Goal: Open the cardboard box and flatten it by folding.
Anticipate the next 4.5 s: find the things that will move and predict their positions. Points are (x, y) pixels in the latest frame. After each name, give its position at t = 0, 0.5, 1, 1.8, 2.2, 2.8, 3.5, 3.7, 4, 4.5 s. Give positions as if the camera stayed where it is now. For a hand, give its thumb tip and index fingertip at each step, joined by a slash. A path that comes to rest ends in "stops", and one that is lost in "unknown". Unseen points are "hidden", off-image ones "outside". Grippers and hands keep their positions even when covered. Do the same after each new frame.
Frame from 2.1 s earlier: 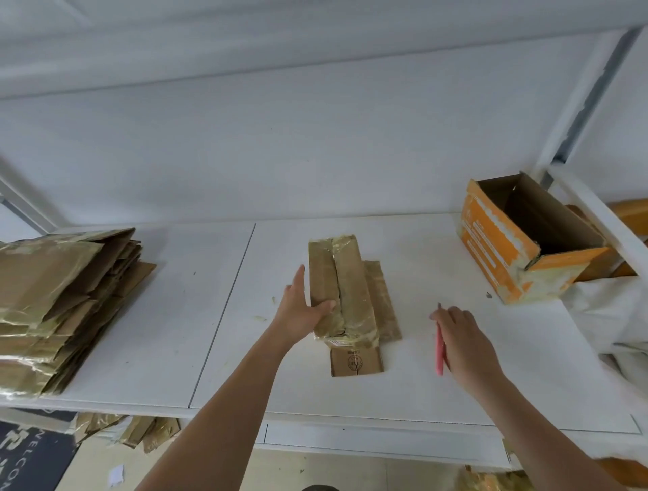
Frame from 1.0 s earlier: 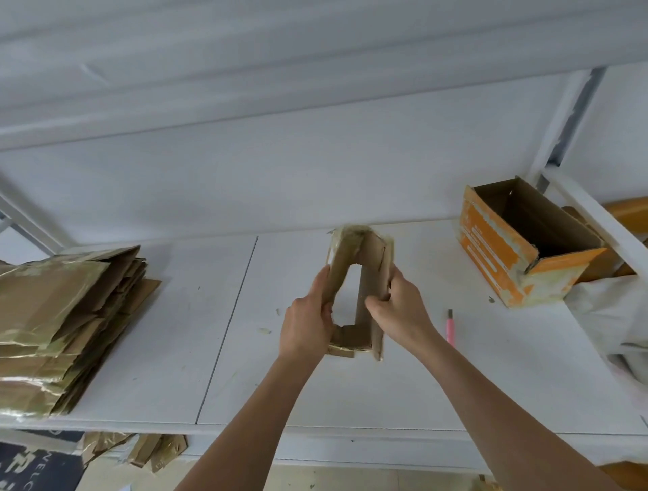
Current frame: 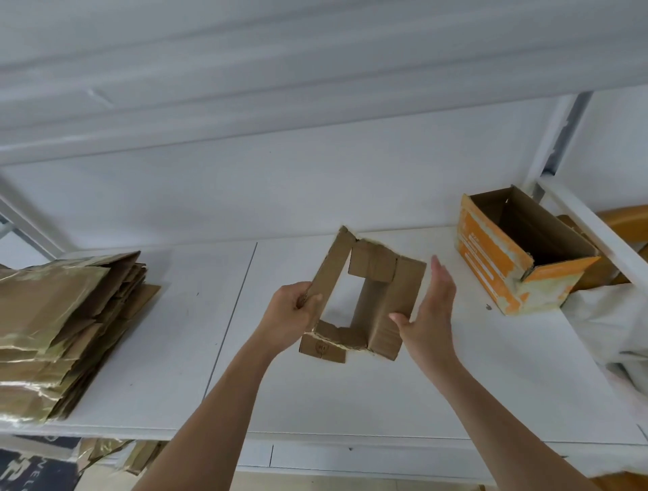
small brown taped cardboard box: (360, 299) (361, 312) (354, 294) (328, 323) (327, 349) (316, 344) (32, 299) outside outside outside
left hand: (317, 296)/(314, 312) (329, 287)/(321, 273) (321, 300)/(294, 250) (256, 331)/(263, 297) (284, 369)/(282, 346) (269, 340)/(267, 337) (87, 343)/(69, 344) outside (2, 334)/(4, 311) (25, 344)/(29, 322)
right hand: (390, 314)/(430, 259) (393, 279)/(399, 255) (404, 277)/(413, 300) (381, 314)/(379, 315) (364, 354)/(357, 347) (352, 406)/(352, 363) (143, 325)/(171, 278) (59, 313)/(81, 273) (45, 318)/(67, 292) (66, 327)/(76, 306)

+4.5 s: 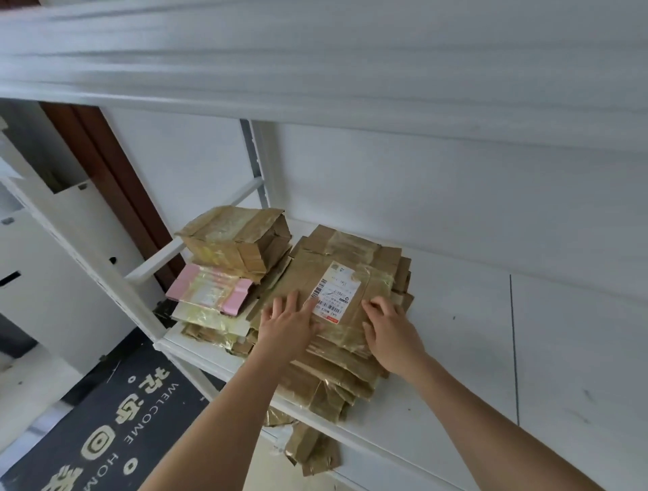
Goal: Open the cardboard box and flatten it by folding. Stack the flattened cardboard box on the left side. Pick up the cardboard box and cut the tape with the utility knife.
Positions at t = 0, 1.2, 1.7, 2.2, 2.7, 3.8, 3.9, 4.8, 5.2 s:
small brown taped cardboard box: (336, 285) outside stops
left hand: (324, 323)/(317, 297) outside outside outside outside outside outside outside outside
right hand: (364, 319)/(364, 295) outside outside outside outside outside outside outside outside

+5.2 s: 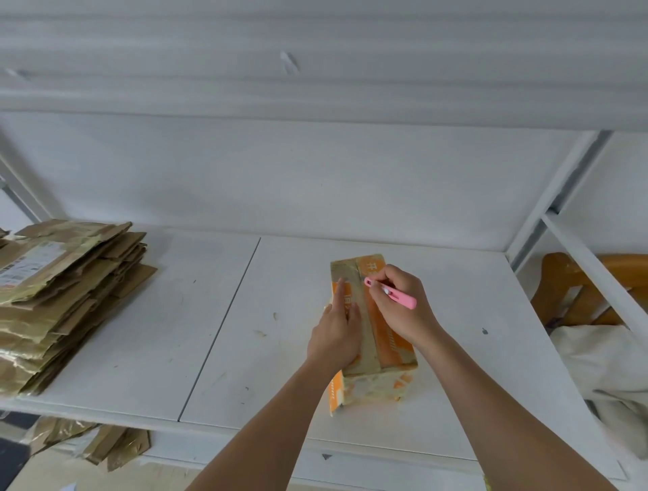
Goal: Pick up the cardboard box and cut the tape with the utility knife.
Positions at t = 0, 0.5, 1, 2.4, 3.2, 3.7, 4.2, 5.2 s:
orange printed cardboard box: (371, 328) (368, 328) (371, 326) (356, 337) (359, 338) (357, 338) (353, 337) (323, 327)
pink utility knife: (391, 293) (397, 341) (462, 428) (452, 408) (449, 408) (444, 417) (453, 437) (437, 386)
left hand: (353, 301)/(343, 275) (354, 300)/(344, 277) (352, 299)/(343, 276) (356, 302)/(355, 279) (375, 375)/(403, 316) (376, 376)/(405, 315) (376, 376)/(404, 314) (366, 322)/(323, 264)
right hand: (370, 282)/(372, 289) (379, 325)/(381, 333) (424, 392)/(421, 401) (450, 372)/(445, 372) (442, 372)/(434, 367) (435, 386)/(425, 388) (432, 402)/(419, 401) (425, 354)/(421, 346)

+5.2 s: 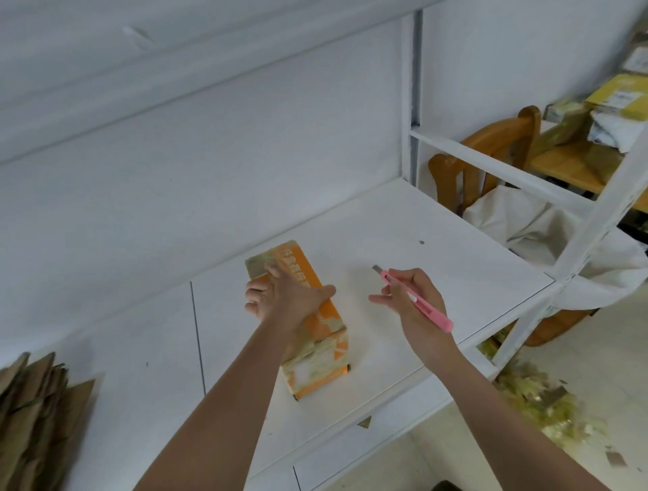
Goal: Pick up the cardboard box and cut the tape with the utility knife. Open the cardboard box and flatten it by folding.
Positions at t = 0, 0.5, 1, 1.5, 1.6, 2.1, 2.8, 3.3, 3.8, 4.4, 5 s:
orange printed cardboard box: (301, 317) (313, 316) (314, 318) (314, 320) (314, 320) (314, 322) (314, 323) (317, 323) (321, 322) (304, 292) (292, 325)
pink utility knife: (414, 299) (407, 291) (418, 298) (410, 293) (406, 290) (418, 300) (442, 335) (451, 297) (432, 282) stops
left hand: (333, 289)/(267, 265) (334, 299)/(331, 283) (346, 314)/(324, 280) (350, 322)/(324, 281) (350, 321)/(325, 281) (351, 325)/(326, 283) (351, 323)/(325, 279) (335, 295)/(309, 278) (314, 304)/(259, 334) (288, 306)/(281, 285) (286, 333)/(248, 309)
right hand: (392, 282)/(386, 279) (385, 277)/(381, 275) (393, 283)/(387, 283) (388, 280)/(382, 283) (387, 279)/(383, 283) (391, 289)/(392, 295) (409, 322)/(409, 331) (435, 288)/(436, 283) (377, 261)/(362, 247) (330, 291)/(318, 264) (279, 316)/(290, 296)

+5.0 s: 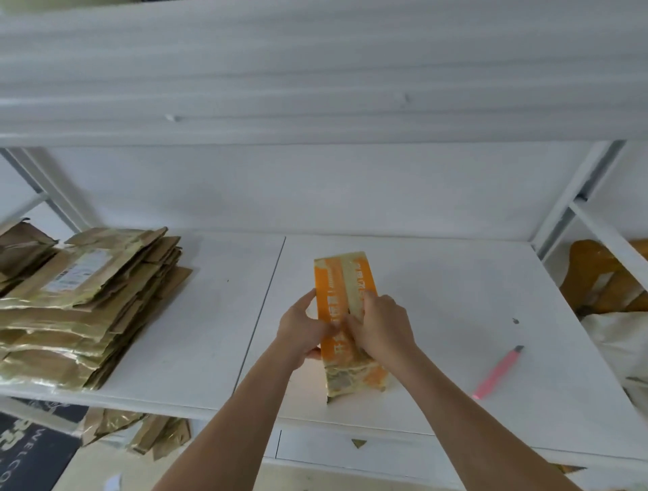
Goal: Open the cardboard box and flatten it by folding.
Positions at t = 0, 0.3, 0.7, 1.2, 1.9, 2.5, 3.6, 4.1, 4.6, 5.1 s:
orange printed cardboard box: (348, 322) (346, 322) (351, 323) (350, 325) (361, 345) (369, 343) (357, 335) (383, 348) (324, 336) (335, 322)
left hand: (341, 325)/(321, 287) (335, 325)/(318, 287) (335, 325)/(321, 288) (336, 325)/(315, 289) (353, 315)/(322, 281) (339, 327)/(315, 293) (331, 339)/(340, 330) (341, 323)/(353, 313) (291, 293)/(289, 293) (282, 298)/(230, 272)
right hand: (343, 308)/(360, 297) (340, 311)/(356, 301) (357, 301)/(367, 281) (372, 304)/(369, 288) (346, 305)/(374, 260) (385, 302)/(390, 284) (397, 352)/(410, 317) (430, 297)/(411, 237) (398, 348)/(391, 325) (394, 332)/(391, 316)

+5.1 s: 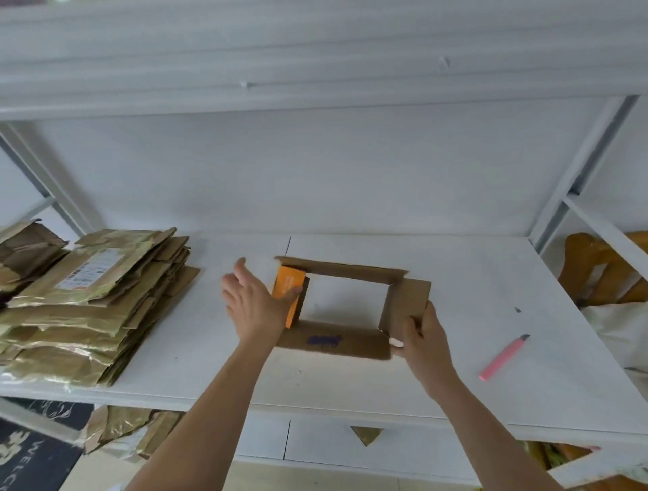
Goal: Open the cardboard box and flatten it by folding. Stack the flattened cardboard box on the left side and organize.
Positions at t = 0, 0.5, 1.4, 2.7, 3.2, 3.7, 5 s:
orange printed cardboard box: (349, 308) (330, 288) (335, 352) (178, 278) (63, 264) (97, 267) (109, 282)
left hand: (297, 286)/(246, 262) (250, 314)/(257, 291) (291, 356)/(287, 348) (123, 331)/(127, 330) outside (46, 293)/(34, 286) (57, 308)/(50, 294)
right hand: (406, 315)/(403, 300) (418, 315)/(392, 294) (345, 383)/(356, 346) (199, 308)/(227, 265) (91, 287)/(114, 248) (114, 284)/(141, 265) (111, 301)/(144, 313)

